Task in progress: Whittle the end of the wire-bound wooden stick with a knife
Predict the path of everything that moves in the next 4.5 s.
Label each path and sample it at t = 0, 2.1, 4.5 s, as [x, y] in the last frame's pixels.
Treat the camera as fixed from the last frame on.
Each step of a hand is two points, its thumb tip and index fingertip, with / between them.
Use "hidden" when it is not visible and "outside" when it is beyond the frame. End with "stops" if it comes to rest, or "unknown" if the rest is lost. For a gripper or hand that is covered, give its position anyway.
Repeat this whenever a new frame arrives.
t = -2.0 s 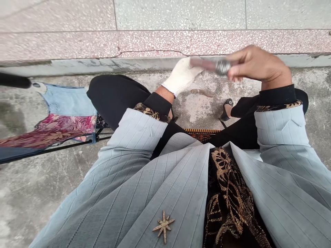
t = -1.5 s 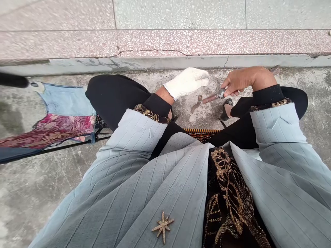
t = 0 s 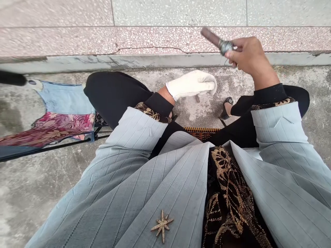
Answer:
wire-bound wooden stick: [227, 48] [223, 47] [232, 55]
thin wire coil with a dangling brown strip: [212, 86] [212, 89] [203, 73]
left hand: [214, 89]/[213, 95] [214, 90]/[212, 94] [207, 66]/[206, 72]

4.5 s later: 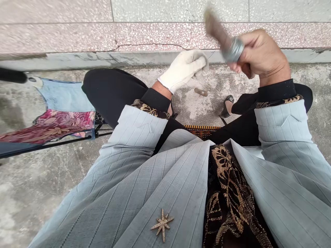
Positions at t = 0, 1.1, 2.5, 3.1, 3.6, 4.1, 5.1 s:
wire-bound wooden stick: [234, 51] [218, 92] [233, 34] [219, 85] [228, 42] [231, 57] [222, 75]
thin wire coil with a dangling brown strip: [204, 70] [205, 78] [212, 87] [201, 68] [213, 82] [210, 74] [200, 66]
left hand: [208, 63]/[207, 69] [208, 77]/[207, 80] [217, 87]/[213, 94] [206, 62]/[203, 69] [219, 81]/[215, 88] [213, 68]/[211, 77] [204, 58]/[205, 67]
right hand: [230, 53]/[226, 59] [220, 95]/[221, 94] [231, 41]/[230, 45] [221, 90]/[224, 91] [226, 49]/[225, 51] [227, 59]/[226, 63] [223, 76]/[222, 78]

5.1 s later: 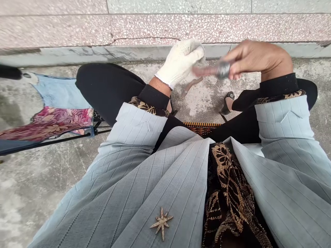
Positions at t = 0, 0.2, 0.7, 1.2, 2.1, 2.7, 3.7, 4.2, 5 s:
wire-bound wooden stick: [223, 70] [250, 8] [224, 84] [234, 26] [215, 49] [242, 30] [219, 89] [228, 42] [225, 46]
thin wire coil with a dangling brown strip: [200, 61] [212, 77] [203, 71] [216, 78] [203, 84] [204, 72] [201, 78] [208, 81] [208, 81]
left hand: [205, 52]/[206, 61] [215, 76]/[213, 83] [204, 66]/[205, 71] [222, 81]/[218, 87] [206, 83]/[203, 86] [209, 71]/[208, 78] [205, 72]/[205, 77] [212, 80]/[210, 86] [210, 81]/[209, 87]
right hand: [225, 71]/[223, 73] [252, 4]/[250, 19] [223, 88]/[230, 87] [230, 33]/[228, 40] [210, 51]/[216, 60] [243, 36]/[237, 46] [217, 77]/[222, 77] [223, 49]/[228, 52] [220, 52]/[227, 57]

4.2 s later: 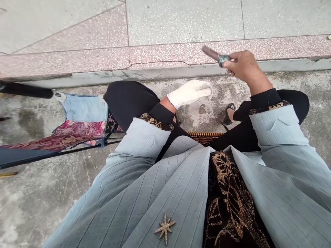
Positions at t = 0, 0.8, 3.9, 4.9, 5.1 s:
wire-bound wooden stick: [224, 61] [221, 64] [222, 96] [221, 97] [217, 97]
thin wire coil with a dangling brown strip: [208, 94] [208, 94] [206, 90] [205, 92] [205, 88]
left hand: [211, 93]/[210, 98] [210, 94]/[210, 98] [208, 87]/[207, 91] [207, 90]/[206, 94] [206, 85]/[205, 89]
right hand: [220, 67]/[225, 69] [217, 70]/[224, 73] [217, 92]/[219, 91] [215, 93]/[217, 91] [218, 100]/[218, 99]

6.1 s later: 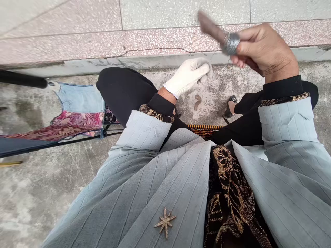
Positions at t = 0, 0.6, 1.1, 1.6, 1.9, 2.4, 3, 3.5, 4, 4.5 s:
wire-bound wooden stick: [231, 44] [224, 78] [227, 39] [229, 37] [230, 36] [222, 82] [227, 38] [222, 87] [225, 56] [221, 89]
thin wire coil with a dangling brown strip: [208, 73] [205, 80] [211, 84] [207, 84] [207, 75] [208, 87] [213, 84] [209, 82] [212, 84] [203, 73]
left hand: [210, 69]/[209, 76] [208, 77]/[205, 83] [213, 84]/[211, 89] [210, 81]/[208, 85] [211, 73]/[211, 80] [211, 86]/[208, 90] [215, 83]/[213, 89] [212, 79]/[210, 84] [215, 86]/[213, 91] [207, 68]/[204, 74]
right hand: [228, 49]/[225, 52] [223, 82]/[228, 80] [227, 43]/[229, 49] unknown

